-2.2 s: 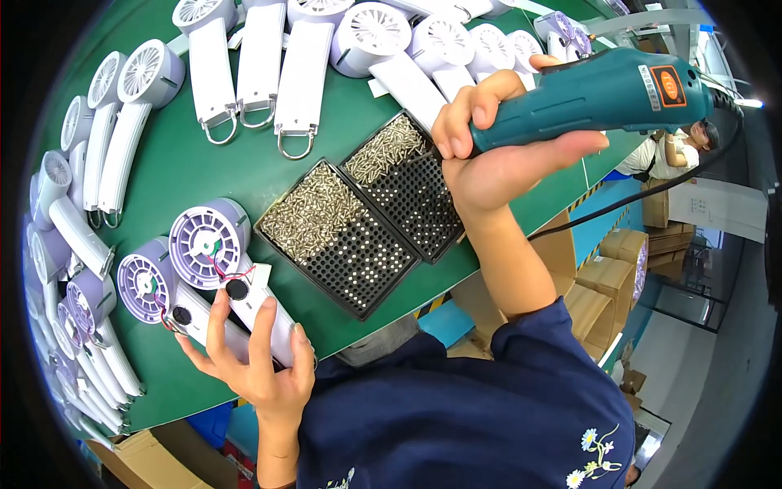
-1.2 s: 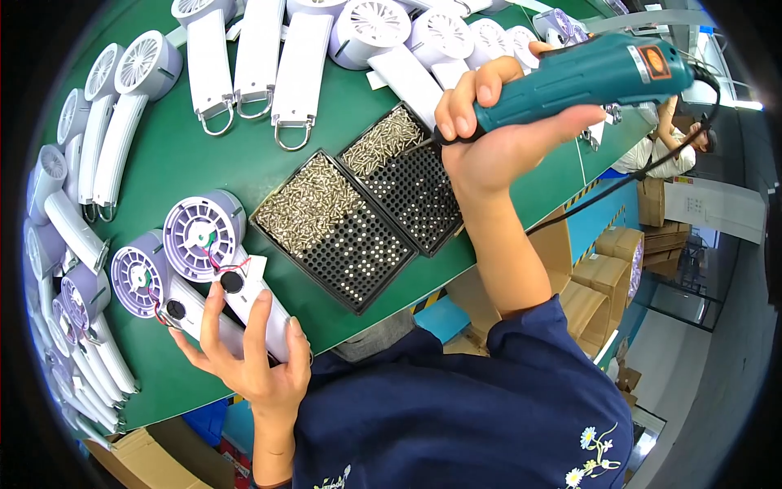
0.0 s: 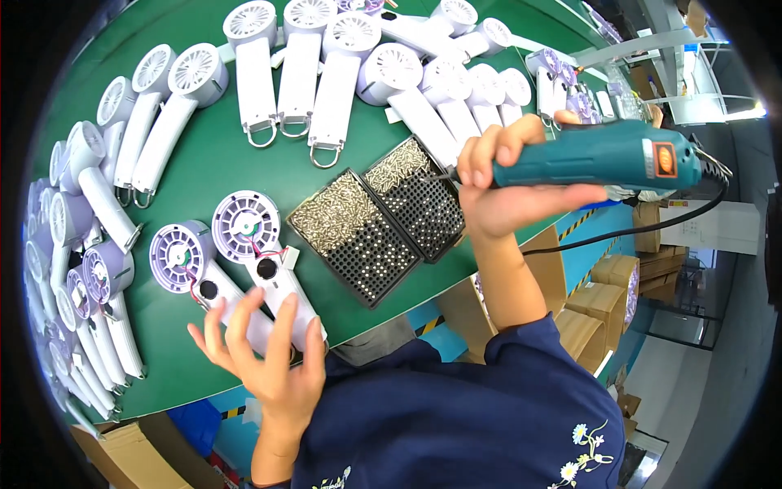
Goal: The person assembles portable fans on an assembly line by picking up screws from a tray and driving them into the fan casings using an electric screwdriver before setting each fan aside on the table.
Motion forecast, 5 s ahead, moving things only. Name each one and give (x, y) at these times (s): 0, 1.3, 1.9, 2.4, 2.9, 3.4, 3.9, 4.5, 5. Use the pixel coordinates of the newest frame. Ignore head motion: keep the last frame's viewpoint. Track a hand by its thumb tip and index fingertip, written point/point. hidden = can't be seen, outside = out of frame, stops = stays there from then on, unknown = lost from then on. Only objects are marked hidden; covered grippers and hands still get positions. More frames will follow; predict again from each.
teal electric screwdriver: (593, 156) (598, 192) (441, 92) (402, 113) (388, 70) (337, 53) (552, 190) (499, 399) (439, 388)
left hand: (313, 322)/(297, 296) (376, 279)/(366, 268) (335, 315)/(326, 316) (339, 308)/(330, 309) (353, 309)/(350, 298) (344, 287)/(339, 281) (340, 283)/(337, 271) (245, 335)/(245, 306) (237, 329)/(242, 308)
right hand: (614, 208)/(557, 103) (635, 240)/(557, 105) (489, 260)/(253, 31) (475, 278)/(267, 43) (402, 144)/(325, 56) (341, 117)/(288, 61) (587, 261)/(491, 89) (532, 418)/(503, 359) (491, 411)/(354, 333)

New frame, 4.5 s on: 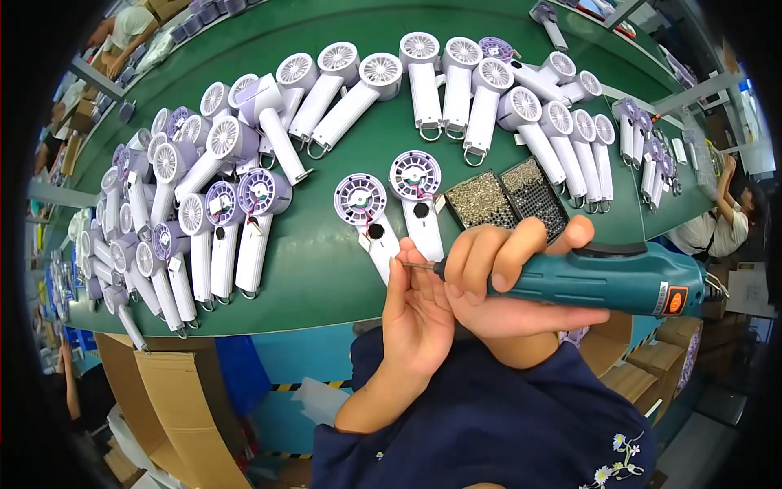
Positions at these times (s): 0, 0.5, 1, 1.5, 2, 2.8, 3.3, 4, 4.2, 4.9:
teal electric screwdriver: (593, 279) (564, 253) (480, 126) (440, 112) (424, 75) (608, 117) (638, 179) (619, 194) (616, 195) (610, 197)
white and purple handheld fan: (374, 229) (374, 229) (374, 229) (374, 229) (373, 220) (357, 238) stops
left hand: (391, 267)/(402, 241) (382, 263)/(394, 245) (415, 266)/(328, 231) (418, 256)/(356, 225) (421, 246)/(355, 210) (385, 257)/(316, 216) (373, 263)/(319, 233) stops
right hand: (609, 326)/(596, 219) (586, 302)/(539, 193) (517, 221)/(386, 75) (453, 162)/(387, 88) (426, 112)/(390, 78) (602, 183)/(515, 62) (653, 215)/(614, 140) (641, 228)/(590, 159) (641, 231)/(585, 154) (630, 240)/(576, 164)

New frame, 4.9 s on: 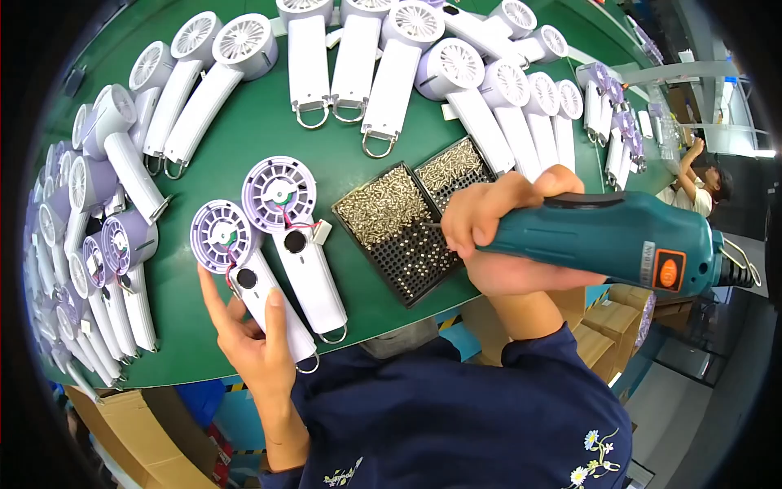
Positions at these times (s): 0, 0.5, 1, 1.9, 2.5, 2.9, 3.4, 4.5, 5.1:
teal electric screwdriver: (601, 238) (438, 336) (397, 126) (650, 218) (612, 224) (610, 208) (645, 235) (217, 226) (211, 241)
white and purple handheld fan: (248, 278) (237, 293) (163, 331) (223, 341) (243, 276) (240, 275) (255, 276) (224, 357) (229, 344)
left hand: (271, 296)/(202, 264) (302, 286)/(224, 247) (319, 283)/(239, 237) (317, 278)/(239, 233) (266, 288)/(207, 255) (264, 290)/(203, 255) (282, 288)/(212, 250) (309, 286)/(263, 247) (301, 282)/(257, 251)
right hand: (615, 296)/(554, 180) (553, 414)/(179, 191) (436, 241)/(321, 90) (679, 290)/(614, 94) (626, 283)/(576, 157) (618, 270)/(565, 154) (667, 294)/(638, 150) (217, 316)/(174, 200) (226, 304)/(177, 203)

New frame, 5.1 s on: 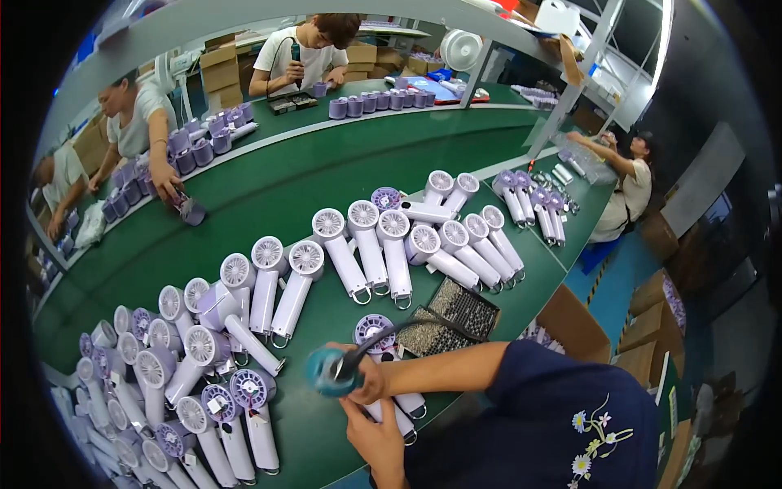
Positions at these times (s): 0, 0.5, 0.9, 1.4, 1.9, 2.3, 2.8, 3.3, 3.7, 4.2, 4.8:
teal electric screwdriver: (335, 370) (522, 279) (566, 315) (574, 332) (597, 395) (585, 389) (578, 394) (558, 348) (560, 349) (563, 345) (506, 236)
white and purple handheld fan: (373, 401) (364, 386) (327, 368) (375, 302) (579, 220) (559, 215) stops
white and purple handheld fan: (387, 357) (387, 357) (350, 362) (397, 317) (584, 233) (570, 228) (579, 225) stops
white and purple handheld fan: (412, 208) (412, 208) (412, 208) (412, 208) (412, 208) (412, 208) (412, 208) (412, 208) (407, 206) (379, 215) (332, 304)
left hand: (382, 398)/(344, 389) (373, 385)/(324, 373) (368, 394)/(334, 386) (401, 347)/(373, 324) (573, 249)/(561, 237) (557, 242)/(547, 226) (563, 248)/(564, 229) (436, 192)/(424, 184) (414, 194)/(392, 197) (375, 197)/(352, 202) (356, 336)/(304, 287)
right hand: (356, 397)/(300, 358) (536, 334)/(428, 283) (581, 329)/(542, 314) (582, 340)/(560, 328) (601, 402)/(584, 390) (593, 394)/(573, 387) (586, 396)/(568, 390) (568, 355)/(548, 353) (569, 352)/(545, 350) (568, 351)/(542, 347) (505, 260)/(514, 244)

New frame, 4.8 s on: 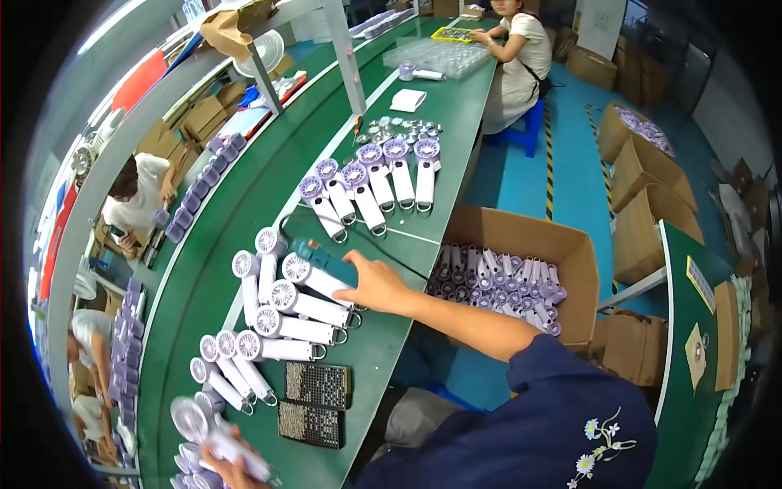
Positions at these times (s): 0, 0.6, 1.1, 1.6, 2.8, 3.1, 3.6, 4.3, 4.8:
teal electric screwdriver: (328, 264) (354, 222) (369, 334) (298, 432) (288, 411) (280, 413) (279, 426) (273, 468) (278, 437)
white and purple handheld fan: (217, 440) (280, 469) (280, 473) (273, 477) (277, 470) stops
white and purple handheld fan: (318, 279) (338, 250) (324, 367) (281, 457) (275, 446) stops
left hand: (238, 454)/(203, 436) (302, 486)/(272, 474) (303, 476)/(278, 471) (298, 479)/(276, 472) (334, 456)/(302, 442) (329, 455)/(301, 441) (329, 456)/(299, 439) (324, 450)/(301, 436) (331, 452)/(302, 437)
right hand: (337, 294)/(348, 260) (348, 267)/(362, 238) (360, 388)/(369, 352) (311, 470)/(312, 442) (287, 412)/(247, 390) (282, 425)/(242, 395) (287, 439)/(245, 413) (285, 474)/(257, 459) (287, 445)/(253, 432)

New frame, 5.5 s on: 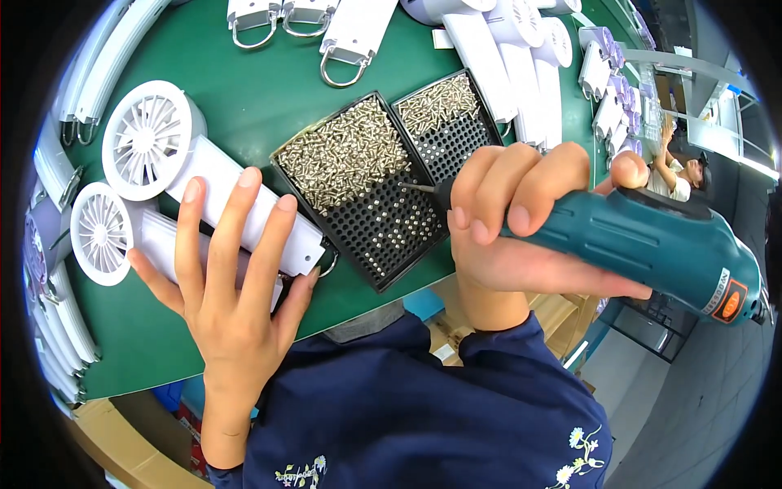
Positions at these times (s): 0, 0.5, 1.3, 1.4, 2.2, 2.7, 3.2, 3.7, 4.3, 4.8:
teal electric screwdriver: (623, 242) (649, 324) outside (493, 436) (652, 303) (586, 256) (476, 260) (323, 257) (342, 288) (646, 262)
white and purple handheld fan: (153, 241) (153, 241) (153, 241) (153, 241) (153, 241) (150, 232) (209, 270) (262, 211) (214, 230) (214, 230)
white and purple handheld fan: (208, 175) (208, 175) (208, 175) (208, 175) (208, 175) (208, 174) (135, 307) (179, 266) (166, 267) (145, 259)
left hand: (290, 271)/(279, 204) (269, 304)/(235, 251) (269, 295)/(245, 252) (287, 293)/(259, 247) (267, 282)/(209, 248) (259, 223)/(179, 203) (169, 370)/(183, 277) (160, 287)/(218, 246) (184, 302)/(184, 269) (207, 328)/(144, 309)
right hand: (650, 302)/(647, 156) (668, 379)/(718, 256) outside/(408, 482) (497, 458)/(419, 394) (649, 330)/(663, 245) (596, 277)/(568, 221) (438, 335)/(397, 260) (275, 331)/(303, 265) (330, 355)/(340, 282) (653, 324)/(679, 190)

